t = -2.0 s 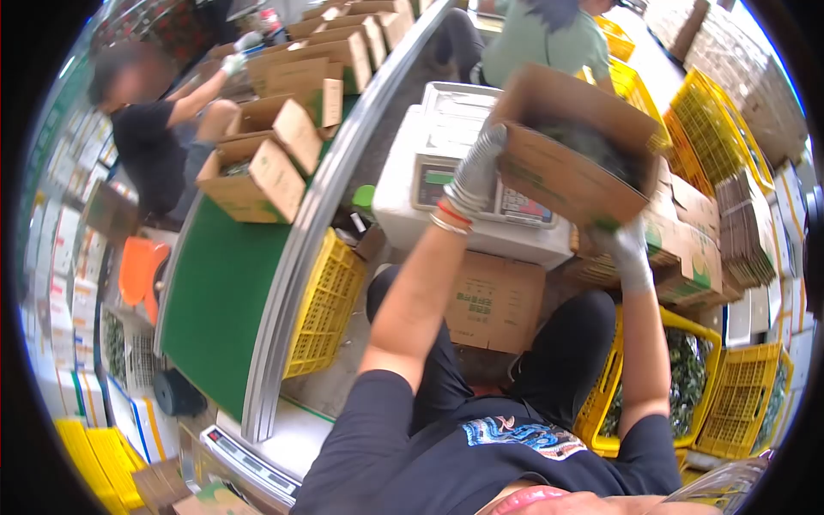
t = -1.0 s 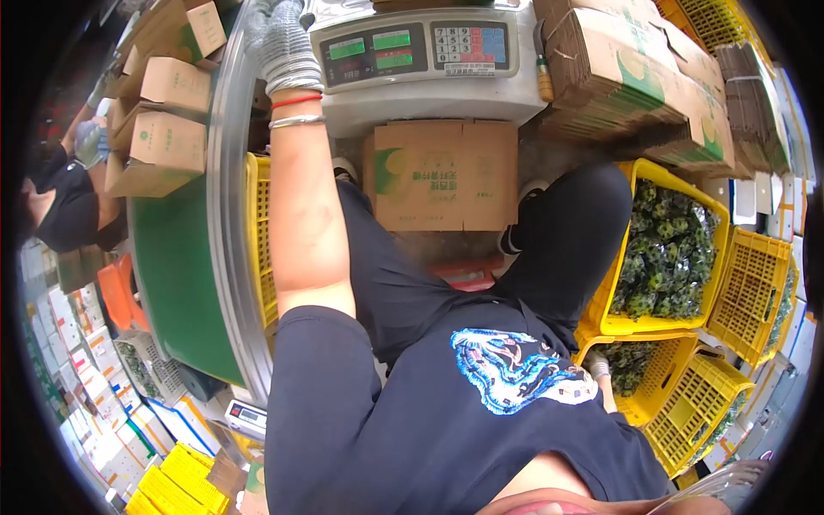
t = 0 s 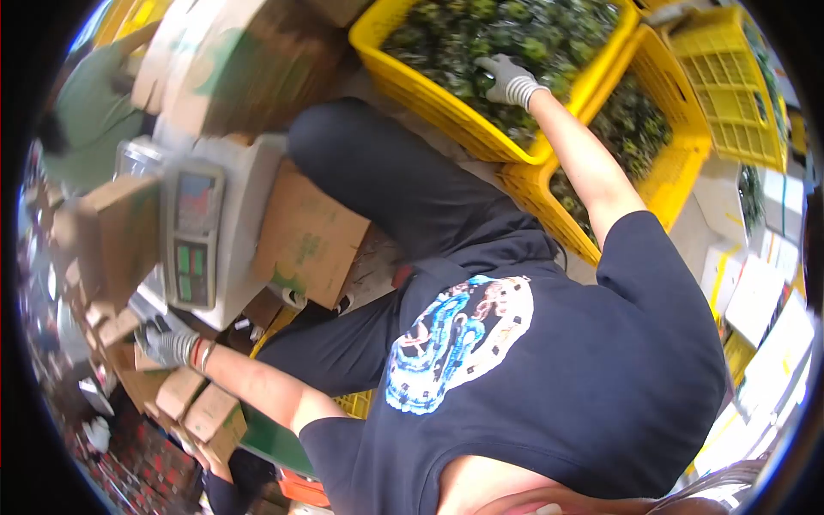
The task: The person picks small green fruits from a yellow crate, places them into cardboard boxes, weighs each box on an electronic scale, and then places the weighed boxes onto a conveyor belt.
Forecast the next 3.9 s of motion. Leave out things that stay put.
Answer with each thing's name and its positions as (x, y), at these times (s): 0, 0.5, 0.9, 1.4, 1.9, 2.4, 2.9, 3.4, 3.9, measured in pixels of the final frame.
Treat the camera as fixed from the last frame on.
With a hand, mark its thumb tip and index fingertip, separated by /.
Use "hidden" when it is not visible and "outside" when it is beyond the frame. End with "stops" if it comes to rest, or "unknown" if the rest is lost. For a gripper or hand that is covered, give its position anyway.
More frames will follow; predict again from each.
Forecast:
handful of plastic-wrapped green fruit: hidden hidden (492, 60) (123, 186) (49, 262) (92, 335) hidden hidden hidden
plastic-wrapped green fruit: hidden hidden hidden hidden (77, 277) (98, 338) hidden hidden hidden
left hand: (149, 310)/(147, 322) (90, 272)/(83, 263) (109, 236)/(101, 233) (93, 245)/(83, 235) (74, 292)/(72, 291) (97, 339)/(86, 335) (128, 361)/(121, 362) (82, 239)/(73, 234) (101, 214)/(104, 210)
right hand: (496, 91)/(481, 60) (470, 87)/(452, 71) (483, 76)/(495, 43) (148, 217)/(102, 178) (65, 271)/(40, 251) (108, 348)/(83, 328) (599, 141)/(597, 127) (607, 107)/(611, 105) (609, 154)/(609, 140)

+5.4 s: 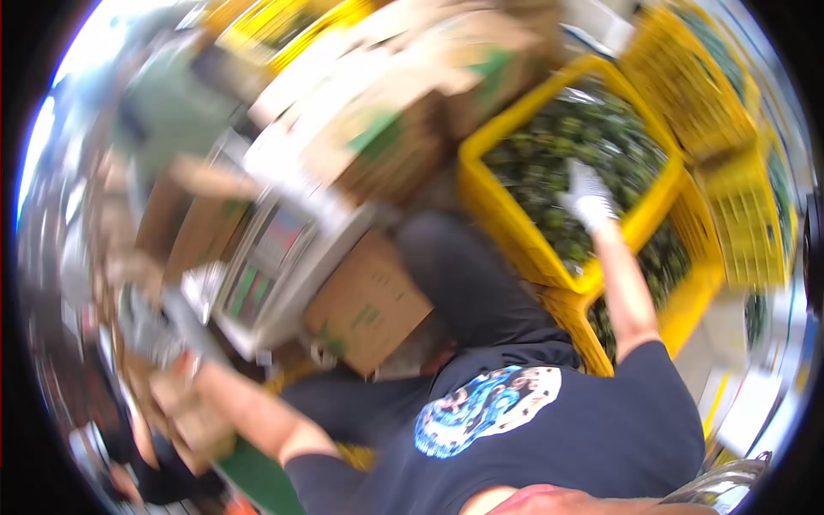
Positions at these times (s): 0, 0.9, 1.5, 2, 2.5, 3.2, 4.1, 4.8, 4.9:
brown cardboard box with green print: (196, 219) (177, 228) (239, 467) (228, 464) stops
brown cardboard box with green print: (367, 305) (367, 305) (367, 305) (368, 307) (366, 306) (343, 316) (354, 325) (349, 330) (354, 333)
left hand: (145, 293)/(133, 286) (151, 280)/(156, 269) (251, 474)/(243, 509) (240, 447)/(231, 469) (355, 345)/(347, 344) (337, 359)/(321, 349) (367, 364)/(357, 353) (340, 349)/(311, 355) (339, 349)/(311, 352)
right hand: (564, 191)/(573, 157) (242, 188)/(201, 156) (273, 465)/(232, 436) (379, 302)/(373, 266) (380, 293)/(389, 253) (342, 273)/(359, 234) (368, 305)/(356, 264) (381, 331)/(342, 315) (389, 336)/(359, 325)

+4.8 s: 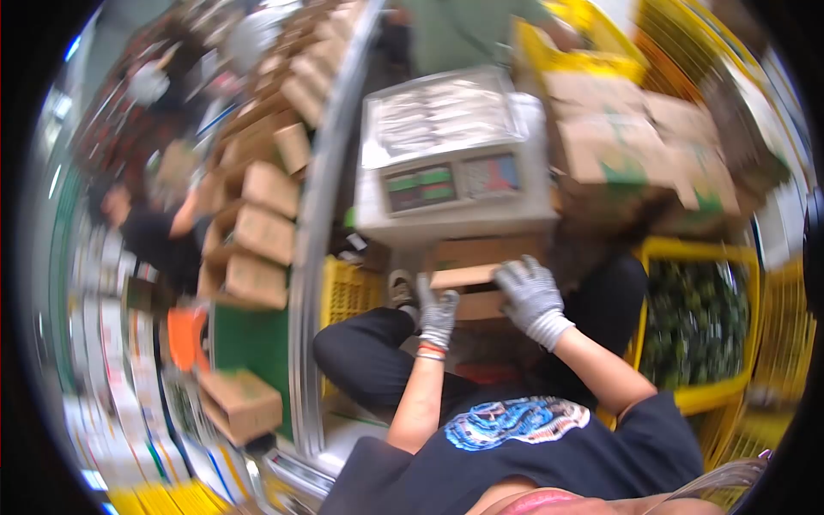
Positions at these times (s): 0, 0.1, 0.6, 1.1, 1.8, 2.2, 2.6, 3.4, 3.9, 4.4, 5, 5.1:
brown cardboard box with green print: (474, 286) (481, 290) (510, 295) (537, 296) (705, 294) (700, 363) (684, 369) (685, 386) hidden hidden hidden hidden
left hand: (456, 292)/(421, 275) (458, 291)/(426, 272) (466, 283)/(449, 253) (513, 314)/(519, 266) (684, 304)/(676, 265) (691, 340)/(686, 336) (675, 344)/(676, 347) (682, 355)/(686, 354) unknown
right hand: (506, 309)/(498, 271) (509, 318)/(500, 290) (519, 288)/(533, 260) (671, 338)/(691, 316) (622, 450)/(644, 450) (624, 424)/(646, 428) (640, 424)/(645, 436) (727, 419)/(745, 411) (693, 454)/(698, 448) (624, 435)/(636, 438) (718, 432)/(731, 424) (700, 435)/(707, 430)

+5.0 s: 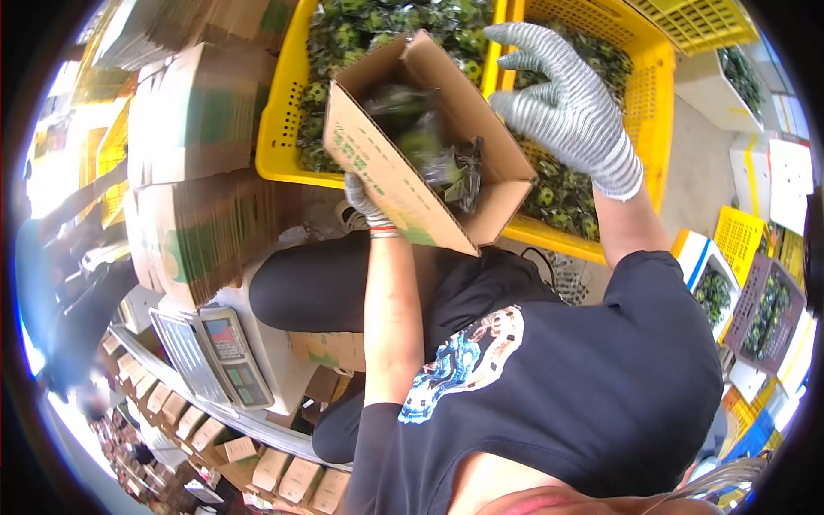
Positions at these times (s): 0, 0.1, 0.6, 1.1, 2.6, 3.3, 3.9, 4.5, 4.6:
right hand: (503, 91)/(502, 39) (527, 96)/(527, 69) (509, 188)/(513, 159) (498, 177)/(510, 159) (187, 337)/(165, 335) (427, 106)/(423, 72) (433, 87)/(439, 41) (519, 180)/(516, 162) (512, 173)/(513, 161)

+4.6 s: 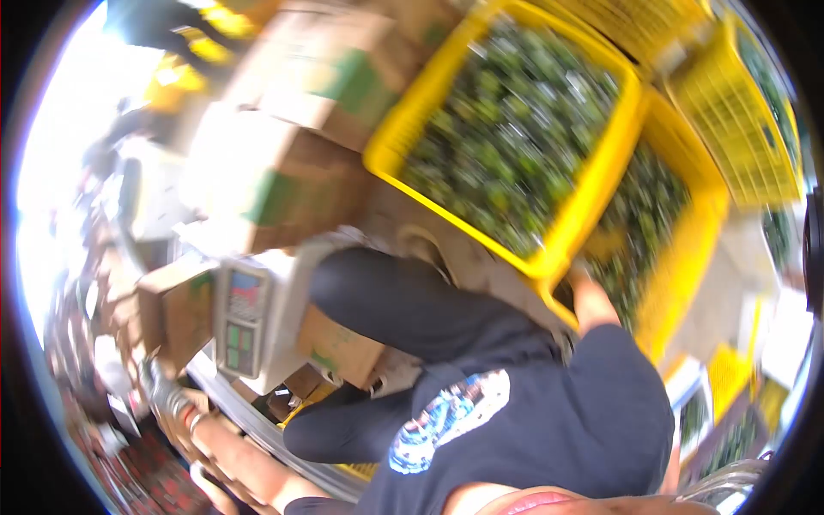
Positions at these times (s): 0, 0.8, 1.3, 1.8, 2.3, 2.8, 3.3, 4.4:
brown cardboard box with green print: (178, 313) (178, 313) (178, 313) (178, 313) (178, 313) (178, 313) (178, 313) (175, 368)
bunch of plastic-wrapped green fruits: hidden (166, 328) (166, 328) (166, 328) (166, 328) hidden hidden (173, 387)
plastic-wrapped green fruit: hidden (127, 326) (161, 333) (161, 333) (161, 333) hidden hidden hidden
left hand: (153, 362)/(145, 357) (179, 370)/(163, 371) (181, 399)/(163, 402) (185, 415)/(176, 412) (186, 421)/(177, 419) (166, 373)/(158, 368) (165, 369)/(155, 361) (181, 419)/(174, 405)
right hand: (565, 259)/(569, 249) (139, 366)/(115, 355) (172, 349)/(160, 337) (200, 344)/(189, 338) (179, 356)/(169, 348) (164, 357)/(156, 339) (154, 346)/(146, 339) (194, 349)/(155, 335)

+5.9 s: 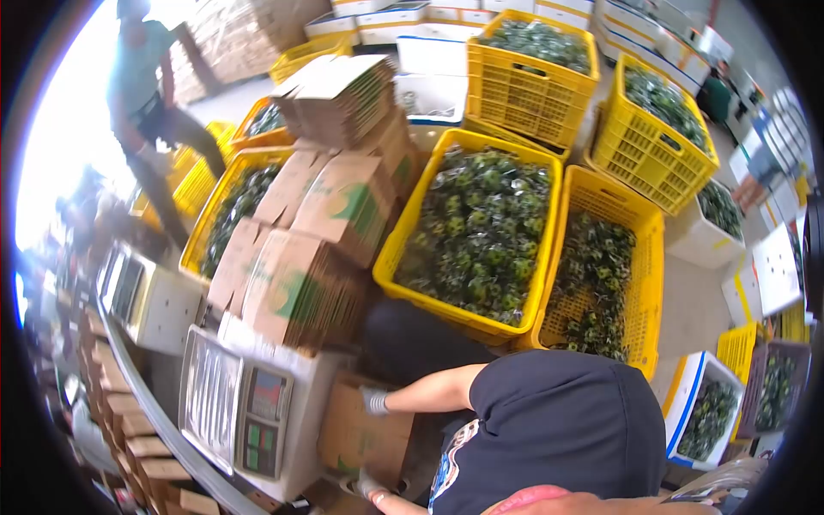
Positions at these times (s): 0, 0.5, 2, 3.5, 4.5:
brown cardboard box with green print: (364, 431) (374, 411) (355, 436) (381, 405) (443, 253)
left hand: (363, 465)/(358, 468) (358, 411)/(339, 407) (332, 436)/(311, 435) (375, 424)/(333, 398) (414, 271)/(419, 260)
right hand: (356, 398)/(359, 391) (339, 396)/(345, 366) (362, 439)/(335, 434) (586, 341)/(600, 320) (562, 342)/(572, 329)

